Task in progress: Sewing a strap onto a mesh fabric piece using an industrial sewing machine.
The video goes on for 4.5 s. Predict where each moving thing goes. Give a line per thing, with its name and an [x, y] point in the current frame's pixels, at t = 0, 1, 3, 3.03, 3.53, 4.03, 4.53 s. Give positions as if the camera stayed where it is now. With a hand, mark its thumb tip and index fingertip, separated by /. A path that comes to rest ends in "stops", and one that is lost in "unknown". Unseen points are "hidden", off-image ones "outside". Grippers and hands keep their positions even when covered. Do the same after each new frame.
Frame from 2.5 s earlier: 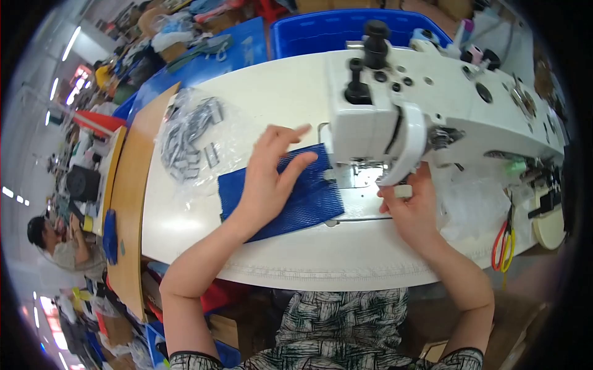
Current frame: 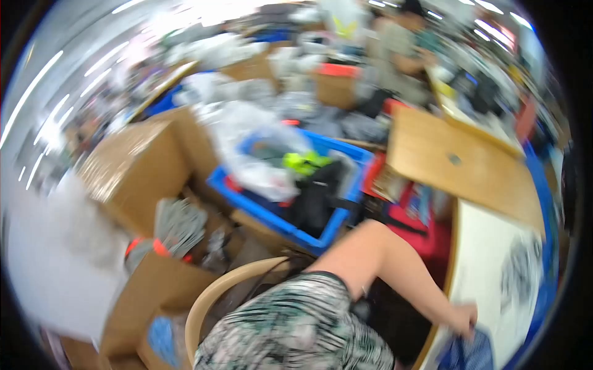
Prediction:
blue mesh fabric piece: [465, 351] [464, 362] [454, 367] [454, 367] [447, 368] outside outside
left hand: [467, 340]/[463, 334] [480, 334]/[478, 335] outside outside outside [495, 362]/[487, 366] [505, 359]/[494, 366]

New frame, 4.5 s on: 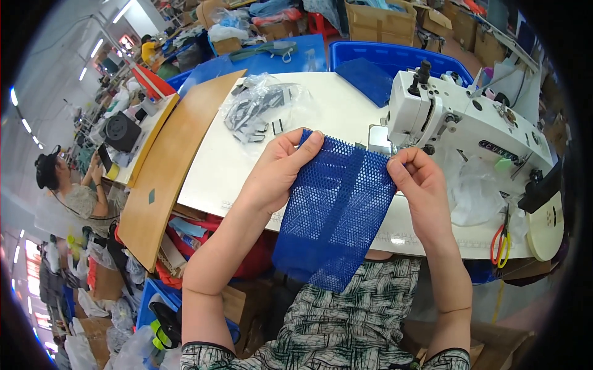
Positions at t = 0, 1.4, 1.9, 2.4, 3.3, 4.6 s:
blue mesh fabric piece: [334, 208] [344, 189] [349, 192] [349, 191] [346, 191] [354, 187]
scissors with red and yellow handles: [503, 236] [503, 236] [503, 238] [464, 261] [391, 195] [491, 233]
left hand: [317, 131]/[330, 142] [377, 205]/[381, 185] [371, 197]/[374, 189] [360, 169]/[368, 166] [364, 176]/[369, 174] [375, 184]/[381, 175]
right hand: [391, 161]/[391, 165] [396, 197]/[400, 207] [499, 250]/[506, 245] [447, 293]/[467, 262] [393, 213]/[399, 194] [395, 222]/[393, 199]

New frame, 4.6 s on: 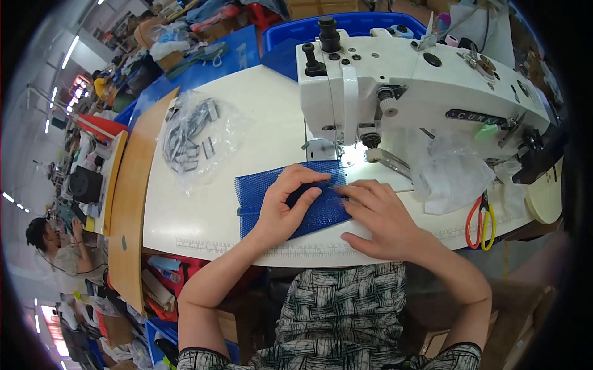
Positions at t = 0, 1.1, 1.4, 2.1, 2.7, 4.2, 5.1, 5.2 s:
blue mesh fabric piece: [292, 202] [294, 193] [295, 196] [287, 196] [307, 160] [288, 169] stops
gray-green fabric strap with logo: hidden hidden hidden hidden hidden [139, 290] [339, 205] [347, 201]
left hand: [318, 191]/[323, 178] [309, 181]/[312, 150] [330, 200]/[333, 183] [330, 188]/[332, 171] [343, 177]/[342, 169] [133, 286]/[140, 285] [315, 188]/[327, 173] [315, 190]/[327, 185]
right hand: [353, 229]/[343, 204] [335, 202]/[343, 205] [348, 211]/[348, 205] [350, 214]/[340, 187] [367, 181]/[372, 168] [374, 160]/[365, 143] [358, 202]/[354, 187] [370, 196]/[367, 180]

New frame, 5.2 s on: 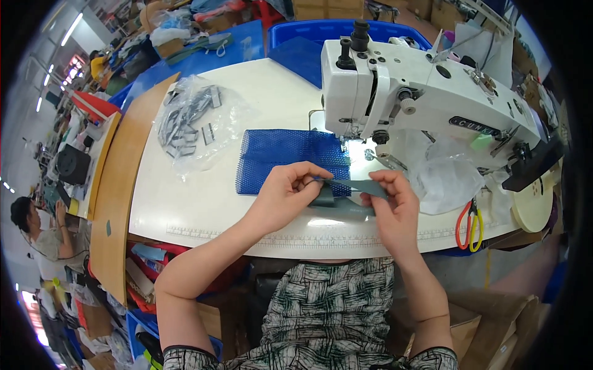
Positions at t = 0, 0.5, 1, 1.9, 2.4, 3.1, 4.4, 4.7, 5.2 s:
blue mesh fabric piece: [292, 159] [292, 159] [292, 159] [292, 159] [292, 159] [292, 159] [279, 184] stops
gray-green fabric strap with logo: [347, 196] [335, 191] [332, 202] [322, 200] [319, 191] [325, 178] [318, 184] stops
left hand: [318, 183]/[330, 180] [295, 173]/[308, 188] [311, 218]/[305, 209] [302, 201]/[327, 173] [311, 158]/[310, 167] [323, 160]/[321, 155] [322, 166]/[315, 156] [322, 161]/[317, 152] [330, 163]/[316, 155]
right hand: [370, 192]/[368, 177] [375, 184]/[359, 183] [372, 173]/[346, 178] [349, 193]/[344, 171] [343, 202]/[336, 191] [346, 216]/[346, 201] [337, 210]/[334, 198] [341, 206]/[337, 192] [340, 204]/[340, 188]

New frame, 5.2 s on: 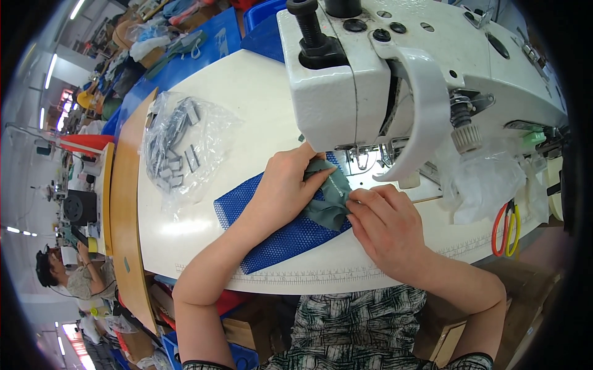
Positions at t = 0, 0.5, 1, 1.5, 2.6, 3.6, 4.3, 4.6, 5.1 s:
blue mesh fabric piece: [278, 217] [289, 197] [291, 185] [290, 184] [282, 157] [286, 194] [283, 194] [279, 199] [278, 197]
gray-green fabric strap with logo: [328, 196] [341, 185] [337, 180] [336, 179] [336, 154] [357, 170] [335, 176] [342, 171] [343, 179]
left hand: [337, 172]/[319, 163] [336, 159]/[332, 146] [343, 148]/[346, 125] [337, 148]/[342, 126] [322, 164]/[331, 145] [358, 201]/[352, 187] [330, 185]/[326, 177] [334, 195]/[349, 187] [335, 202]/[356, 187]
right hand: [356, 222]/[353, 205] [364, 205]/[365, 187] [362, 199]/[362, 180] [362, 194]/[365, 180] [356, 202]/[356, 179] [361, 228]/[358, 221] [345, 234]/[345, 218] [347, 238]/[351, 235] [354, 239]/[348, 231]

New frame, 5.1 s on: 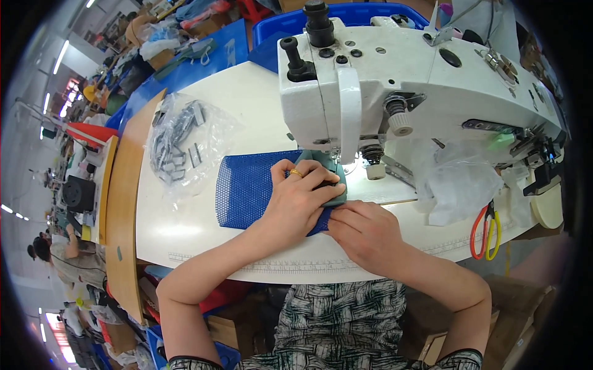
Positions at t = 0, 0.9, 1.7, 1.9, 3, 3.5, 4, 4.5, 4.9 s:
blue mesh fabric piece: [271, 191] [268, 183] [278, 180] [277, 186] [283, 209] [282, 211] [280, 199] [271, 193] [271, 192]
gray-green fabric strap with logo: [329, 180] [329, 176] [324, 166] [325, 165] [324, 184] [314, 177] [322, 167] [333, 185] [335, 187]
left hand: [321, 201]/[341, 188] [320, 197]/[337, 185] [326, 198]/[320, 186] [325, 191]/[322, 184] [299, 179]/[311, 175] [317, 196]/[304, 186] [314, 186]/[316, 178] [324, 204]/[338, 193] [319, 208]/[338, 196]
right hand: [337, 236]/[331, 226] [340, 232]/[333, 218] [343, 214]/[341, 199] [343, 219]/[336, 207] [336, 222]/[339, 204] [340, 223]/[344, 211] [341, 225]/[341, 207] [342, 231]/[338, 219] [342, 231]/[336, 218]

